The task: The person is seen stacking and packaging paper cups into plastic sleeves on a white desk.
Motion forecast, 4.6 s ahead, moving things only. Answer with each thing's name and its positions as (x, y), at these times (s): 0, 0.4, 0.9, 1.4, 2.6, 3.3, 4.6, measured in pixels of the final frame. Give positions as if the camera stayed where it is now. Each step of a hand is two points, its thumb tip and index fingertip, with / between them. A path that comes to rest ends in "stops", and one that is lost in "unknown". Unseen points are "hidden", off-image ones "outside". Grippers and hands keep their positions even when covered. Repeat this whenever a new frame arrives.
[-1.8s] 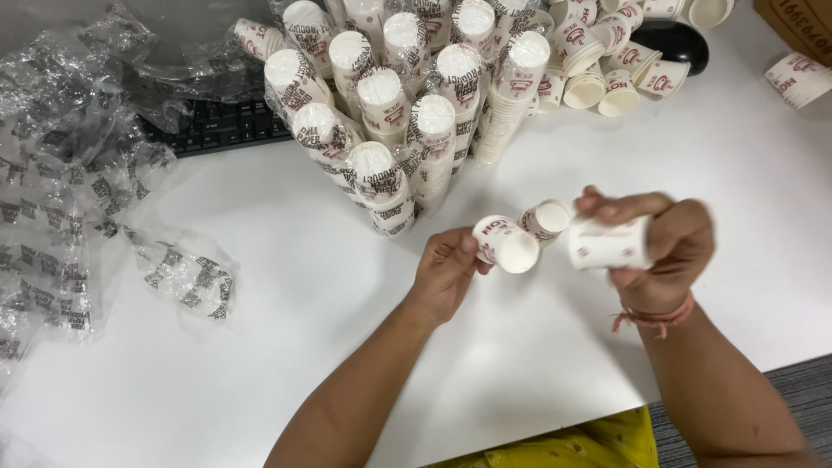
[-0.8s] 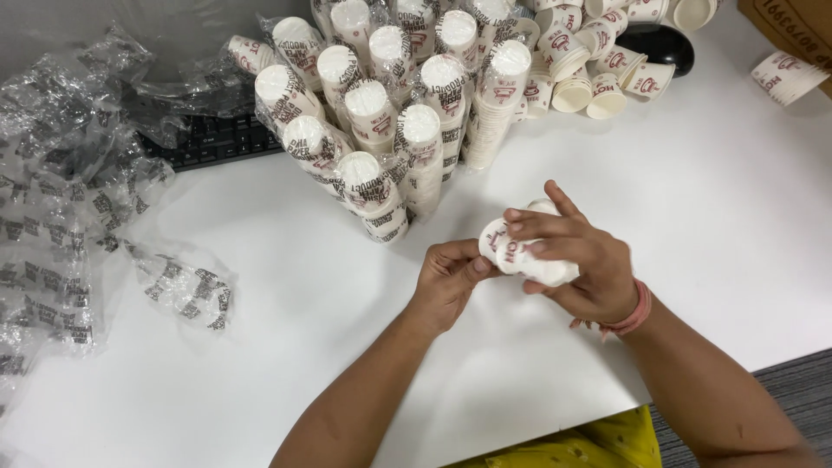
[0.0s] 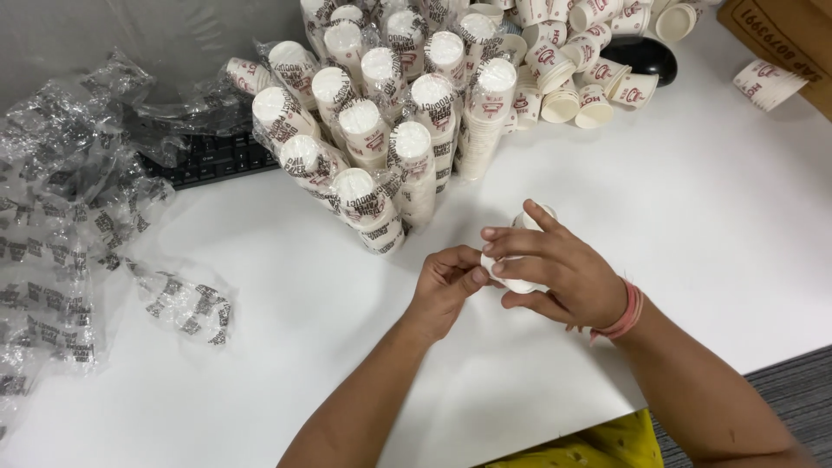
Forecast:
white paper cup with red print: (512, 268) (543, 226) (532, 233) (523, 222) (523, 222) (523, 222) hidden
white paper cup with red print: hidden hidden hidden hidden (554, 297) (616, 257) hidden
small bunch of nested paper cups: (593, 107) (593, 107) (593, 107) (593, 107) (523, 296) (541, 303) (520, 303)
left hand: (481, 269)/(489, 266) (474, 257)/(483, 235) (499, 272)/(502, 233) (500, 266)/(480, 219) (501, 299)/(532, 254) (521, 310)/(535, 270) (499, 316)/(516, 276)
right hand: (504, 306)/(502, 265) (525, 238)/(530, 205) (511, 243)/(512, 218) (563, 149)/(586, 102) (548, 322)/(571, 283) (616, 282)/(633, 241) (521, 232)/(527, 182)

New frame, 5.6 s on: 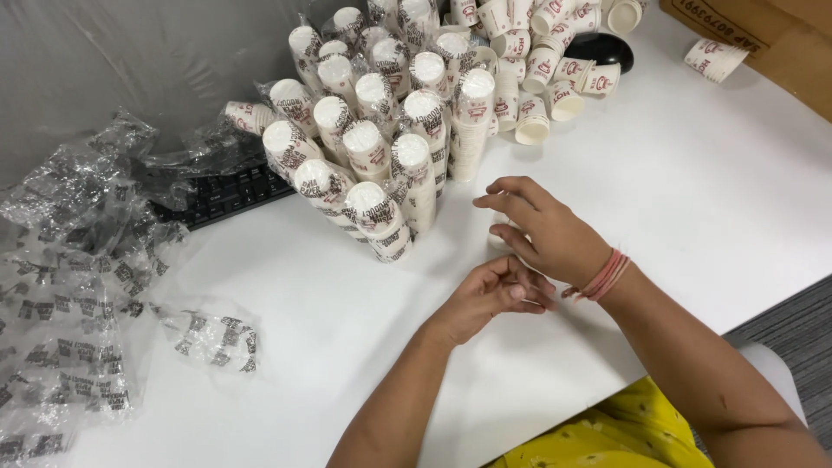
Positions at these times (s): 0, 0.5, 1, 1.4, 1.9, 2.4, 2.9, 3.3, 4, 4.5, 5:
small bunch of nested paper cups: (529, 233) (531, 208) (531, 208) (531, 208) (531, 208) (531, 208) hidden hidden hidden hidden hidden
white paper cup with red print: hidden hidden (557, 289) (560, 297) (565, 283) (581, 262) (529, 211) (529, 211) hidden hidden hidden
short stack of nested paper cups: (530, 120) (544, 196) (559, 281) (545, 292) (538, 283) (528, 284) (538, 293) (521, 281) (522, 293) (527, 296) (528, 287)
white paper cup with red print: hidden hidden hidden hidden hidden hidden (546, 296) (570, 270) (526, 211) stops
left hand: (522, 288)/(523, 289) (532, 291)/(532, 294) (528, 297)/(537, 262) (529, 293)/(530, 259) (531, 300)/(530, 257) (524, 293)/(526, 258) (526, 311)/(533, 270) (514, 297)/(529, 256) (502, 307)/(520, 259) (508, 314)/(525, 262) (506, 300)/(513, 256)
right hand: (498, 229)/(481, 201) (530, 147)/(538, 129) (563, 302)/(589, 249) (537, 326)/(538, 284) (556, 316)/(553, 268) (570, 291)/(574, 246) (532, 240)/(526, 195) (542, 285)/(553, 258) (511, 330)/(501, 304) (516, 328)/(514, 291) (504, 316)/(512, 270)

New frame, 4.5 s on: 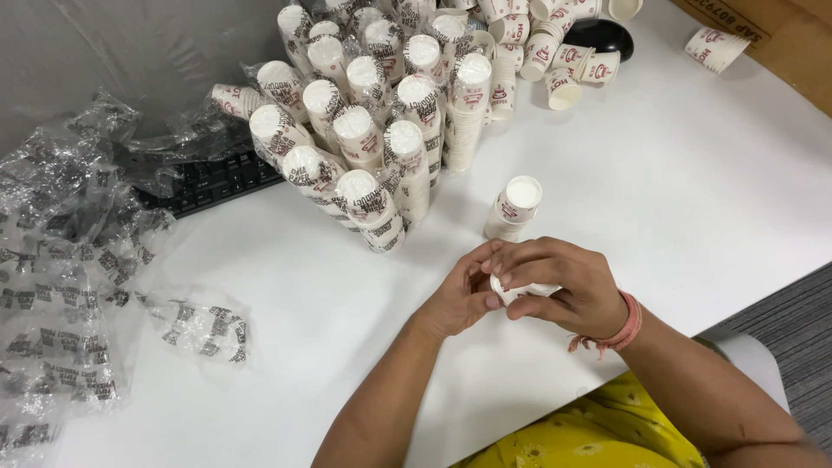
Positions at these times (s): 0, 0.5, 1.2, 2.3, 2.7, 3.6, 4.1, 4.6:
short stack of nested paper cups: (520, 286) (521, 277) (525, 280) (509, 210) (522, 197) (522, 197) (522, 197) hidden
white paper cup with red print: hidden hidden hidden hidden hidden (572, 289) (609, 242) (520, 196)
longer stack of nested paper cups: (502, 88) (502, 88) (502, 88) (502, 88) (504, 74) (545, 289) (530, 272) (540, 287)
left hand: (500, 304)/(518, 251) (499, 289)/(506, 245) (506, 287)/(514, 277) (521, 298)/(521, 291) (521, 302)/(520, 293) (538, 311)/(544, 245) (530, 292)/(536, 256) (534, 313)/(545, 267)
right hand: (508, 319)/(507, 281) (497, 306)/(505, 260) (559, 247)/(587, 210) (487, 223)/(488, 192) (494, 112)/(498, 81) (558, 319)/(549, 267) (602, 268)/(610, 220) (563, 264)/(557, 210)

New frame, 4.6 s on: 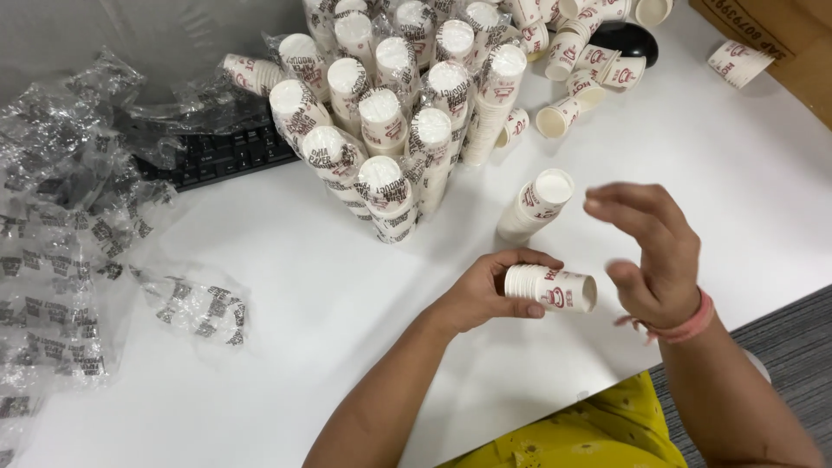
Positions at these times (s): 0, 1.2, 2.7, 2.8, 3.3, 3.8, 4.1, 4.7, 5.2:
longer stack of nested paper cups: (550, 289) (515, 275) (531, 290) (527, 287) (525, 291) (522, 289) (528, 291) (524, 287) (520, 284)
white paper cup with red print: (569, 291) (559, 272) hidden hidden hidden hidden hidden hidden hidden
white paper cup with red print: hidden hidden (543, 293) (540, 289) (608, 225) (554, 185) (554, 185) hidden hidden
white paper cup with red print: hidden hidden hidden hidden (536, 294) (533, 291) (545, 293) (633, 215) (547, 186)
left hand: (543, 315)/(557, 269) (518, 295)/(529, 255) (519, 311)/(535, 265) (516, 311)/(533, 266) (514, 308)/(526, 270) (507, 304)/(527, 268) (514, 308)/(530, 269) (514, 303)/(534, 267) (505, 301)/(531, 266)
right hand: (584, 266)/(584, 210) (552, 304)/(560, 255) (558, 248)/(563, 196) (562, 309)/(558, 245) (581, 255)/(623, 194) (550, 337)/(544, 265) (558, 305)/(566, 267) (604, 246)/(628, 192) (543, 312)/(542, 250)

